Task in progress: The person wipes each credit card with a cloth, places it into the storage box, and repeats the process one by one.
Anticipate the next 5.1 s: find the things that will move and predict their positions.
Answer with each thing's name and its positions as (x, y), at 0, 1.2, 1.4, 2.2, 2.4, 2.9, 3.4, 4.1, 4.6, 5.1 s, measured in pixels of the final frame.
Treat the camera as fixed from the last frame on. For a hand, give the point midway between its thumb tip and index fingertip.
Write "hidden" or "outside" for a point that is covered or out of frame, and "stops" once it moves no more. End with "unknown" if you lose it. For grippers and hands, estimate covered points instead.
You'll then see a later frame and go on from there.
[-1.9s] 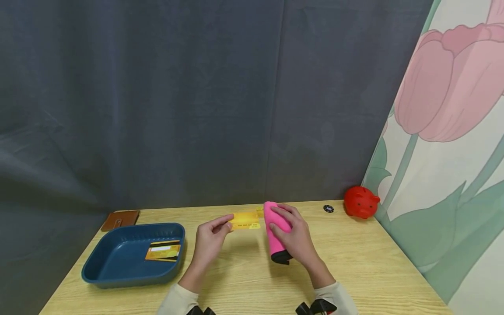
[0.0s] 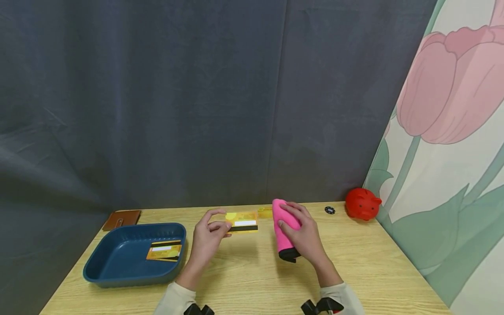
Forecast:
rolled pink and black cloth: (285, 230) (267, 241) (259, 245) (273, 238) (279, 235) (286, 231) stops
yellow credit card: (242, 222) (248, 225) (243, 229) (251, 225) (252, 225) (235, 221) (190, 216) (156, 233) (161, 240) (165, 243)
left hand: (235, 218) (247, 225) (250, 226) (247, 224) (247, 225) (228, 220) (182, 215) (148, 231) (153, 237) (157, 240)
right hand: (285, 214) (264, 227) (257, 230) (271, 223) (277, 221) (287, 216) (288, 215) stops

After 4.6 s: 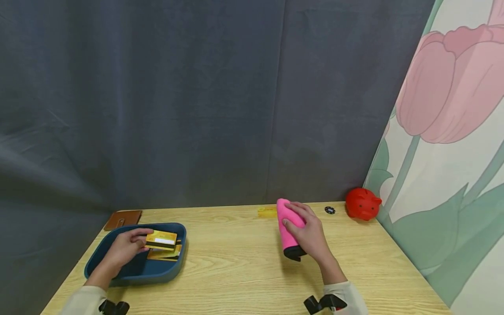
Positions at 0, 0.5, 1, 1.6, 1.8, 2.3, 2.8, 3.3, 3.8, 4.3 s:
rolled pink and black cloth: (289, 229) (289, 229) (290, 229) (295, 227) (299, 226) (304, 225) (309, 224) (317, 222) stops
yellow credit card: (161, 240) (165, 243) (166, 246) (165, 251) stops
left hand: (153, 237) (158, 240) (156, 242) (181, 224) (206, 217) (249, 209) (259, 208) (268, 212) (267, 213) (266, 218)
right hand: (290, 213) (290, 214) (292, 213) (297, 210) (301, 209) (306, 208) (312, 207) (319, 206) stops

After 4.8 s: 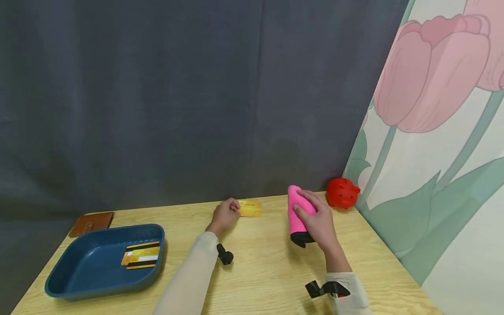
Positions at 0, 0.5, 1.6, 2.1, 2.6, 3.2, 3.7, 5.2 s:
rolled pink and black cloth: (298, 216) (295, 216) (274, 223) (263, 228) (253, 233) (244, 240) (239, 245) (266, 226)
yellow credit card: (249, 208) (237, 208) (228, 219) (228, 219) (229, 221) (225, 224) (221, 227) (228, 222)
left hand: (245, 211) (232, 206) (221, 219) (222, 219) (224, 221) (227, 222) (229, 223) (222, 222)
right hand: (301, 198) (298, 199) (274, 207) (262, 212) (252, 218) (241, 226) (236, 231) (266, 211)

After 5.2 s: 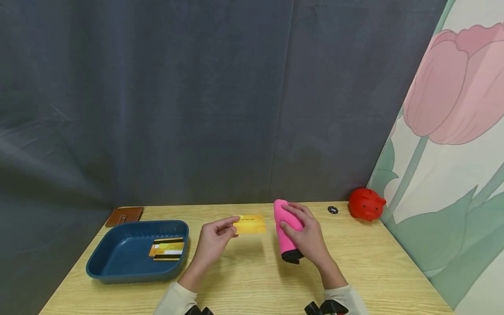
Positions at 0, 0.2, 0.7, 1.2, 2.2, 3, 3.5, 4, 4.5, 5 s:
rolled pink and black cloth: (287, 231) (286, 231) (287, 231) (287, 231) (287, 231) (285, 231) (273, 240) (258, 248) (265, 242) (287, 232)
yellow credit card: (250, 224) (250, 224) (252, 221) (242, 216) (241, 216) (247, 222) (250, 226) (242, 229) (247, 226) (251, 219)
left hand: (244, 223) (244, 223) (244, 221) (237, 219) (232, 214) (242, 221) (248, 224) (250, 224) (251, 223) (243, 218)
right hand: (287, 216) (287, 216) (287, 215) (287, 216) (287, 216) (285, 216) (271, 225) (256, 234) (263, 227) (288, 216)

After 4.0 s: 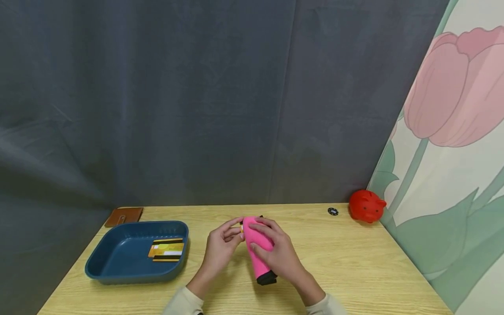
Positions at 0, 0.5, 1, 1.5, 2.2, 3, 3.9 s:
rolled pink and black cloth: (258, 249) (265, 243) (287, 233) (294, 230) stops
yellow credit card: (242, 230) (247, 227) (251, 220) (240, 216) (177, 224) (165, 238) (168, 244)
left hand: (250, 226) (251, 224) (243, 219) (232, 214) (169, 222) (157, 234) (164, 237)
right hand: (256, 236) (263, 229) (288, 217) (296, 213) stops

